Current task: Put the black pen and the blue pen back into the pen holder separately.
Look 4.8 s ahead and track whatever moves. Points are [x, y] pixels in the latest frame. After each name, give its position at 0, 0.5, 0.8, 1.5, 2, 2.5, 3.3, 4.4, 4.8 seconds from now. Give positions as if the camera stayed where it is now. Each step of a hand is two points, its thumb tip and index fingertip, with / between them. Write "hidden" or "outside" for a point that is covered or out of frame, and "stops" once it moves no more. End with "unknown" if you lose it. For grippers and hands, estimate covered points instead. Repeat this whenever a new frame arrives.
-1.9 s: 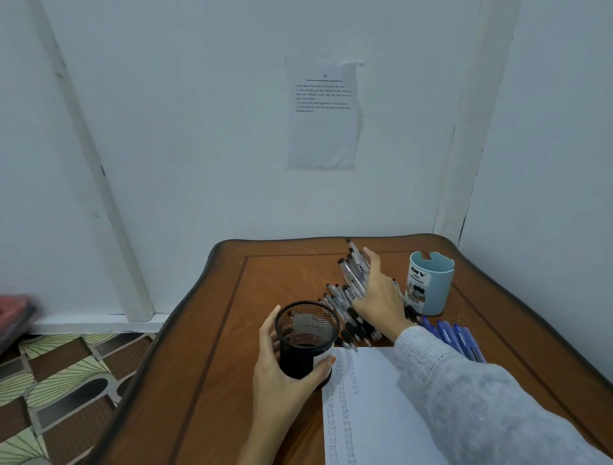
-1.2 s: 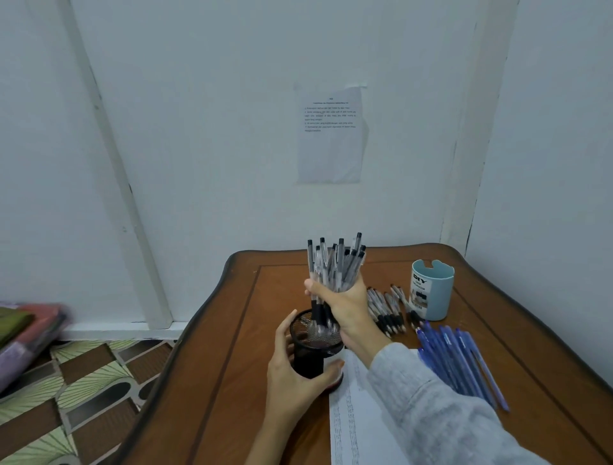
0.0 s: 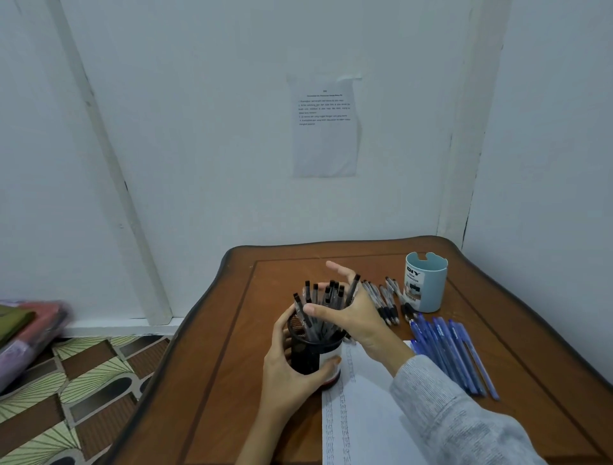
black mesh pen holder: [315, 352] [314, 353] [317, 352] [286, 336] [291, 335] [290, 336] [332, 352] [341, 377] [336, 372]
bunch of black pens: [324, 311] [313, 310] [322, 307] [285, 299] [292, 300] [290, 300] [324, 303] hidden hidden
bunch of black pens: [374, 300] [374, 300] [374, 300] [346, 310] [342, 304] [332, 294] [366, 273] [356, 292] [355, 300]
left hand: [338, 362]/[301, 304] [337, 358]/[296, 304] [341, 363]/[297, 302] [317, 340]/[263, 299] [320, 343]/[271, 301] [320, 342]/[267, 301] [364, 352]/[310, 302] [370, 387]/[320, 326] [365, 384]/[318, 323]
right hand: [303, 310]/[323, 263] [289, 324]/[329, 251] [303, 298]/[323, 254] [332, 307]/[353, 286] [315, 314]/[347, 285] [327, 306]/[332, 266] [339, 263]/[364, 241] [317, 284]/[353, 250] [333, 293]/[355, 253]

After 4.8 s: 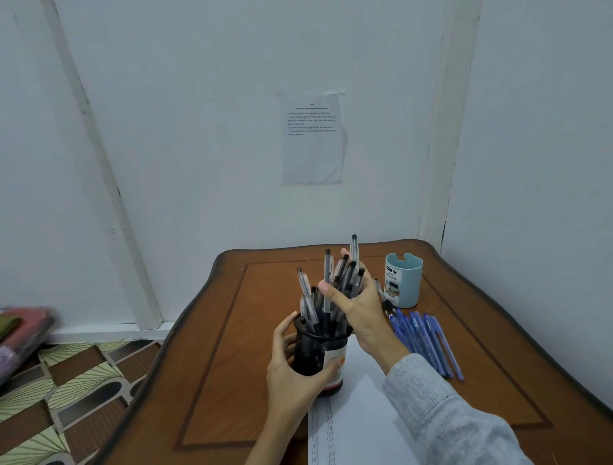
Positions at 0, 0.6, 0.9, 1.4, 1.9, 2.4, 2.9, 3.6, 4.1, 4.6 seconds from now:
black mesh pen holder: [320, 357] [314, 353] [312, 353] [313, 355] [323, 345] [330, 342] [329, 349] [321, 338] [302, 324] [286, 320]
bunch of black pens: [336, 292] [328, 297] [327, 298] [326, 299] [338, 292] [340, 288] [337, 295] [330, 291] hidden hidden
bunch of black pens: [383, 297] [383, 297] [383, 297] [383, 297] [383, 297] [383, 297] [383, 297] [383, 297] [383, 297] [360, 297]
left hand: [345, 366]/[304, 314] [338, 359]/[293, 313] [338, 358]/[293, 312] [337, 357]/[292, 311] [351, 348]/[303, 301] [354, 345]/[310, 295] [358, 357]/[312, 306] [348, 344]/[301, 297] [326, 325]/[281, 294] [306, 318]/[262, 298]
right hand: [317, 287]/[337, 252] [336, 257]/[319, 256] [343, 266]/[322, 260] [295, 326]/[341, 257] [309, 299]/[349, 236] [314, 292]/[337, 234] [316, 284]/[339, 247] [299, 282]/[330, 238] [372, 271]/[367, 261] [333, 300]/[363, 272]

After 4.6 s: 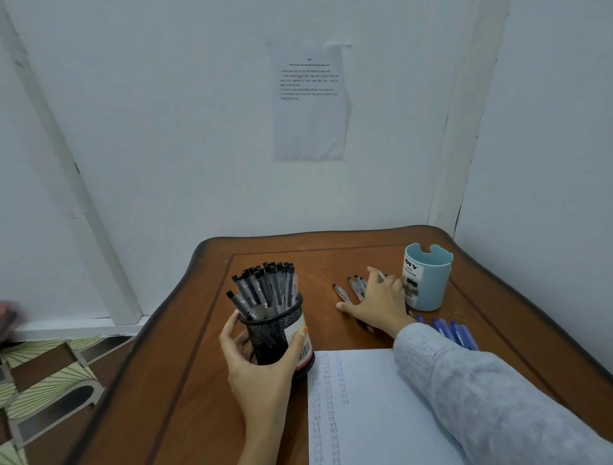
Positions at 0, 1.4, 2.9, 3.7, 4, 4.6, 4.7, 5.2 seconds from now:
black mesh pen holder: [279, 340] [310, 355] [335, 380] [316, 357] [321, 357] [319, 360] [321, 356] [314, 358]
left hand: [305, 336]/[245, 311] [345, 361]/[285, 314] [380, 393]/[312, 333] [353, 369]/[294, 315] [354, 371]/[295, 317] [358, 369]/[295, 314] [359, 367]/[295, 312] [353, 366]/[291, 314]
right hand: [337, 302]/[372, 268] [344, 226]/[367, 210] [322, 282]/[339, 251] [293, 322]/[376, 231] [293, 313]/[340, 237] [284, 307]/[323, 231] [293, 296]/[320, 240] [305, 285]/[292, 262]

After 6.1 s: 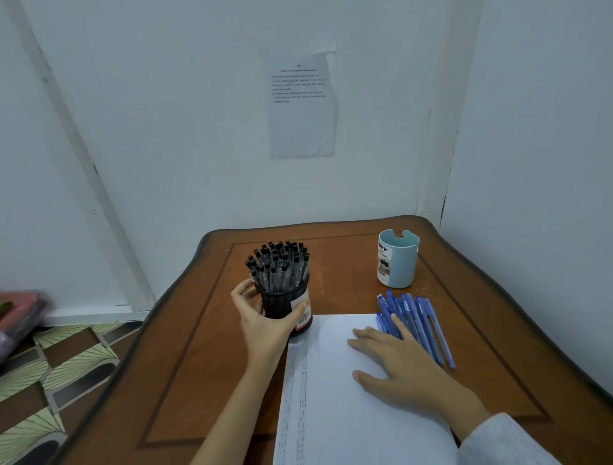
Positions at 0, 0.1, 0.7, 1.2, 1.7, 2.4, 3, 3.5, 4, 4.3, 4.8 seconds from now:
light blue pen holder: [397, 259] [397, 259] [397, 259] [397, 259] [399, 258] [375, 293] [333, 326] [338, 324] [339, 327] [353, 328] [383, 331]
bunch of blue pens: [415, 326] [415, 326] [415, 326] [415, 326] [415, 326] [415, 326] [410, 319] [410, 314] [415, 303] [427, 271] [414, 259]
left hand: [307, 308]/[260, 280] [310, 302]/[265, 275] [315, 311]/[271, 278] [384, 305]/[381, 289] [422, 267]/[382, 237] [406, 311]/[354, 265] [362, 351]/[318, 301] [369, 350]/[317, 289] [370, 356]/[327, 292] [383, 359]/[338, 289] [414, 371]/[368, 287]
right hand: [352, 368]/[343, 332] [353, 367]/[344, 332] [356, 364]/[347, 329] [439, 338]/[451, 309] [454, 332]/[452, 306] [456, 323]/[453, 317] [376, 314]/[409, 282] [394, 316]/[407, 275] [390, 306]/[415, 258] [392, 258]/[429, 197] [397, 223]/[435, 215]

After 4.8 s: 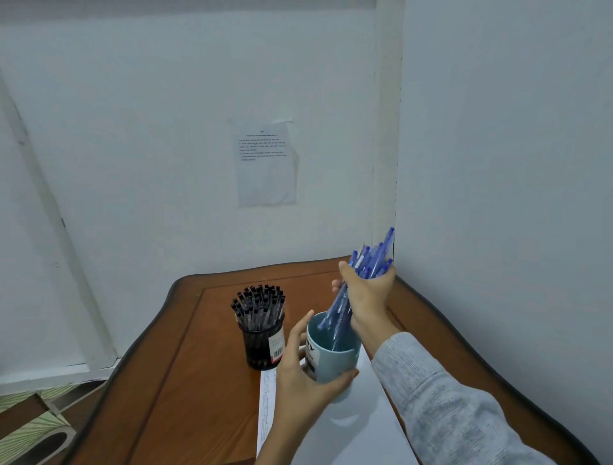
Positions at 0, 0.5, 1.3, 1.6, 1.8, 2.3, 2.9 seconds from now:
light blue pen holder: [332, 351] [331, 353] [323, 351] [319, 343] [320, 336] [351, 321] [356, 318]
bunch of blue pens: [355, 290] [342, 292] [327, 313] [319, 307] [319, 300] [350, 289] [354, 289]
left hand: [358, 382]/[319, 315] [360, 378]/[321, 312] [349, 362]/[310, 305] [343, 353]/[303, 301] [344, 341]/[311, 299] [369, 323]/[337, 290] [357, 337]/[331, 308]
right hand: [341, 262]/[370, 254] [312, 280]/[343, 256] [342, 256]/[320, 262] [363, 277]/[345, 275] [362, 349]/[355, 346] [356, 375]/[353, 363] [355, 375]/[356, 359]

